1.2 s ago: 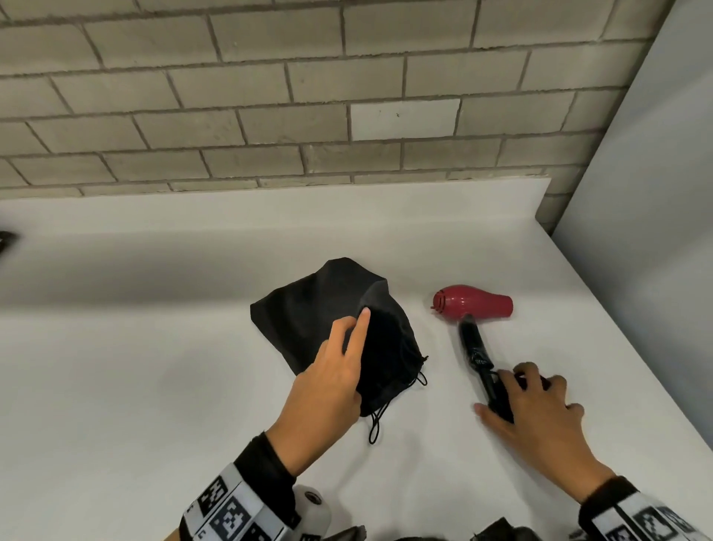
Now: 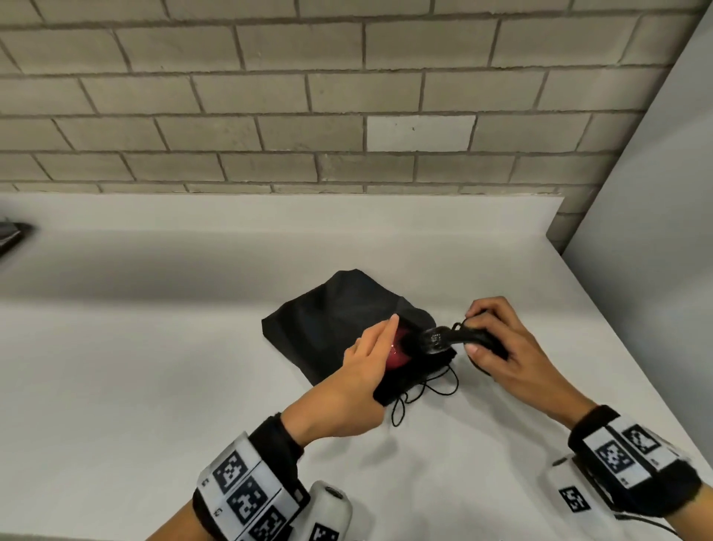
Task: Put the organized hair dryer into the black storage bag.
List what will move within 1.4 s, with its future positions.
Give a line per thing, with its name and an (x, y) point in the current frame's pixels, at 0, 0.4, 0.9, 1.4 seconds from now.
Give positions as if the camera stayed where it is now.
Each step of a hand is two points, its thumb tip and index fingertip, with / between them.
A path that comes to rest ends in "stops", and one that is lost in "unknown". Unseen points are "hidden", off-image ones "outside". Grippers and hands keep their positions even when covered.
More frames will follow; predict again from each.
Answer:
black drawstring storage bag: (343, 325) (342, 322) (330, 308) (320, 312)
red hair dryer with black handle and cord: (432, 340) (443, 387) (430, 383) (419, 379)
left hand: (371, 398)/(398, 312) (400, 408)/(443, 321) (374, 389)/(417, 300) (369, 368)/(389, 288)
right hand: (466, 346)/(459, 340) (414, 390)/(405, 388) (381, 367)/(383, 361) (389, 354)/(383, 370)

